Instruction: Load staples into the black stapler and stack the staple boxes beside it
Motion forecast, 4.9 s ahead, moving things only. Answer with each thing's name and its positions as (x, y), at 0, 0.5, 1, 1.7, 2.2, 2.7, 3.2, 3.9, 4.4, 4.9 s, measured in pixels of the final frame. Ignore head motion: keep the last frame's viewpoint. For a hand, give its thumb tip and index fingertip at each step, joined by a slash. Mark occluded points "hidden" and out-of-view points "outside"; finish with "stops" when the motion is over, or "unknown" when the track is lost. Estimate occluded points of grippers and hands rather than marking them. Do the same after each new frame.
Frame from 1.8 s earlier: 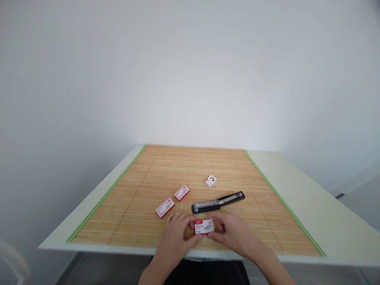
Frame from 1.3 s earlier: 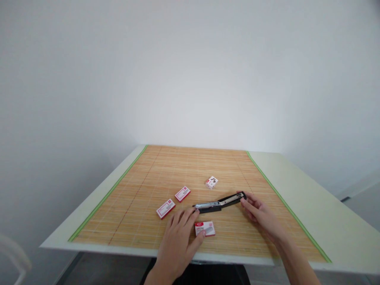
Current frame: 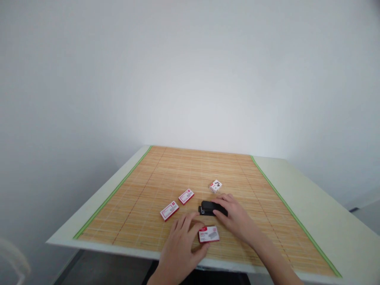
black stapler: (213, 209) (215, 209) (216, 209) (217, 213) (217, 216) (218, 219) (216, 217) (200, 213) (163, 206) (163, 208)
red and white staple box with red logo: (208, 234) (176, 224) (190, 212) (159, 207) (156, 215) (156, 215) (156, 215) (159, 212) (152, 213) (154, 212)
red-bordered white staple box: (170, 211) (170, 211) (162, 209) (152, 207) (151, 211) (145, 214) (145, 214) (149, 210) (145, 207) hidden
red-bordered white staple box: (186, 196) (186, 196) (186, 196) (155, 192) (153, 194) (152, 195) (152, 195) (153, 195) (149, 195) (152, 194)
small white printed box: (216, 186) (216, 186) (216, 186) (216, 186) (216, 186) (202, 185) (189, 184) (166, 198) (156, 196) (158, 195)
left hand: (205, 244)/(207, 229) (176, 230)/(172, 223) (192, 217)/(193, 199) (163, 211)/(154, 195) (157, 216)/(153, 199) (221, 186)/(223, 184) (195, 185)/(196, 187) (156, 203)/(153, 191) (144, 203)/(143, 196) (150, 204)/(150, 195)
right hand: (216, 210)/(210, 203) (218, 211)/(214, 201) (219, 211)/(214, 201) (215, 218)/(216, 212) (218, 223)/(215, 214) (218, 224)/(216, 212) (218, 224)/(217, 212) (203, 234)/(201, 217) (160, 228)/(165, 208) (160, 228)/(166, 212)

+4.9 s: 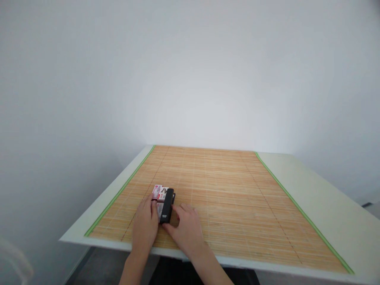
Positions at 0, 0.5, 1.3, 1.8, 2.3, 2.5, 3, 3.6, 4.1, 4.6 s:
left hand: (155, 202)/(155, 194) (154, 202)/(155, 194) (154, 203)/(154, 196) (156, 202)/(155, 196) (157, 203)/(155, 195) (157, 202)/(156, 194) (202, 217)/(206, 205) (210, 214)/(210, 199) stops
right hand: (166, 225)/(170, 210) (164, 225)/(171, 209) (165, 225)/(171, 207) (179, 227)/(181, 208) (173, 232)/(171, 218) (174, 231)/(172, 216) (216, 215)/(215, 199) stops

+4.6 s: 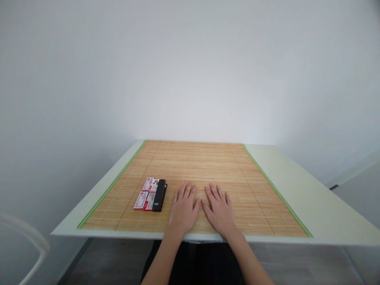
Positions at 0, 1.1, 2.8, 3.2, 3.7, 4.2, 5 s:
black stapler: (160, 196) (160, 196) (180, 182) (204, 189) (201, 188) (215, 190) (215, 190)
red and white staple box with red logo: (150, 201) (150, 201) (150, 201) (150, 201) (150, 201) (150, 201) (182, 209)
left hand: (199, 200)/(198, 187) (200, 202)/(198, 188) (199, 210)/(206, 205) (197, 206)/(200, 194) (202, 210)/(201, 195) (201, 209)/(201, 192) (182, 215)/(187, 212)

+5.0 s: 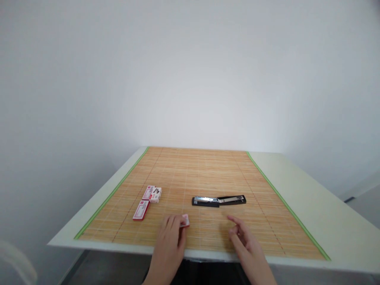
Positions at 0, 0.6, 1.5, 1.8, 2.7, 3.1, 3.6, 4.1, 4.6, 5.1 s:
black stapler: (218, 201) (218, 201) (218, 201) (218, 201) (218, 201) (218, 201) (221, 211) (222, 212) (222, 212) (209, 211)
red and white staple box with red logo: (183, 221) (210, 223) (207, 226) (205, 227) (213, 227) stops
left hand: (183, 228)/(188, 224) (208, 231)/(208, 221) (199, 234)/(200, 223) (198, 233)/(199, 223) (211, 237)/(211, 222) (197, 208)/(196, 195) (201, 220)/(202, 211) stops
right hand: (230, 228)/(228, 218) (225, 223)/(220, 228) (209, 225)/(208, 227) (209, 222)/(208, 225) (221, 235)/(217, 225) (211, 228)/(208, 221) (208, 211)/(206, 212) (212, 217)/(212, 217) (246, 203)/(243, 200) (205, 208)/(211, 207)

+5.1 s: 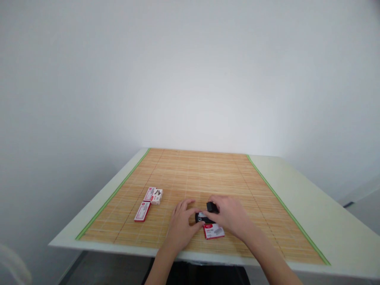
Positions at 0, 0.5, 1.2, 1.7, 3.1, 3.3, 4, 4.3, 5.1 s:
black stapler: (210, 214) (214, 212) (233, 216) (216, 220) stops
red and white staple box with red logo: (214, 231) (214, 231) (200, 222) (208, 227) (208, 229) (209, 229) (208, 240) stops
red-bordered white staple box: (150, 194) (150, 194) (150, 194) (150, 194) (150, 194) (150, 194) (150, 194) (146, 189) (209, 228)
left hand: (203, 223)/(203, 213) (199, 220)/(202, 209) (199, 237)/(205, 213) (212, 244)/(214, 215) (209, 243)/(211, 218) (213, 247)/(211, 219) (154, 200)/(154, 186) (155, 191)/(150, 180) (210, 245)/(213, 218)
right hand: (207, 211)/(212, 210) (219, 215)/(216, 212) (232, 220)/(232, 215) (215, 231)/(213, 226) (219, 227)/(217, 222) (219, 227)/(217, 222) (225, 223)/(223, 215) (225, 224)/(223, 215) (222, 226)/(219, 222)

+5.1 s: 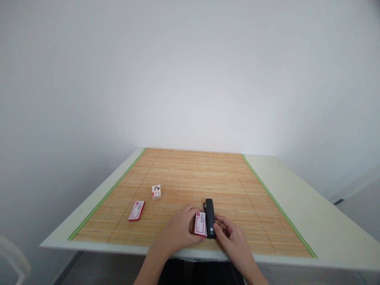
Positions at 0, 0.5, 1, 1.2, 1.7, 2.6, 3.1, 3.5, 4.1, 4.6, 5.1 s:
black stapler: (210, 218) (210, 218) (210, 218) (210, 219) (211, 218) (210, 218) (210, 218) (210, 218) (252, 214) (257, 212) (255, 207)
red and white staple box with red logo: (196, 234) (196, 234) (196, 234) (196, 234) (196, 234) (196, 234) (196, 234) (216, 231) (239, 228) (255, 225) (252, 219)
red-bordered white staple box: (137, 211) (137, 211) (137, 211) (160, 212) (202, 223) (202, 223) (202, 223) (202, 223) (245, 215) (251, 218) (249, 211)
red-bordered white staple box: (200, 224) (200, 224) (197, 229) (197, 229) (197, 229) (197, 229) (197, 229) (216, 227) (238, 224) (255, 222) (252, 216)
small white printed box: (156, 192) (156, 192) (156, 192) (156, 192) (156, 192) (188, 201) (199, 205) (200, 204) (239, 201) (246, 201) (243, 196)
left hand: (203, 242)/(206, 215) (206, 245)/(206, 213) (140, 220)/(137, 202) (168, 222)/(162, 207) (210, 244)/(204, 219) (188, 195)/(186, 197) (199, 200)/(198, 204) (200, 216)/(198, 206) (249, 221)/(235, 203) (250, 232)/(237, 202) (251, 225)/(242, 198)
right hand: (215, 223)/(212, 220) (214, 224)/(213, 221) (215, 223)/(214, 213) (214, 224)/(213, 217) (213, 224)/(211, 221) (205, 237)/(210, 211) (205, 237)/(210, 211) (207, 239)/(211, 214) (255, 235)/(251, 213) (256, 231)/(256, 211) (254, 224)/(252, 206)

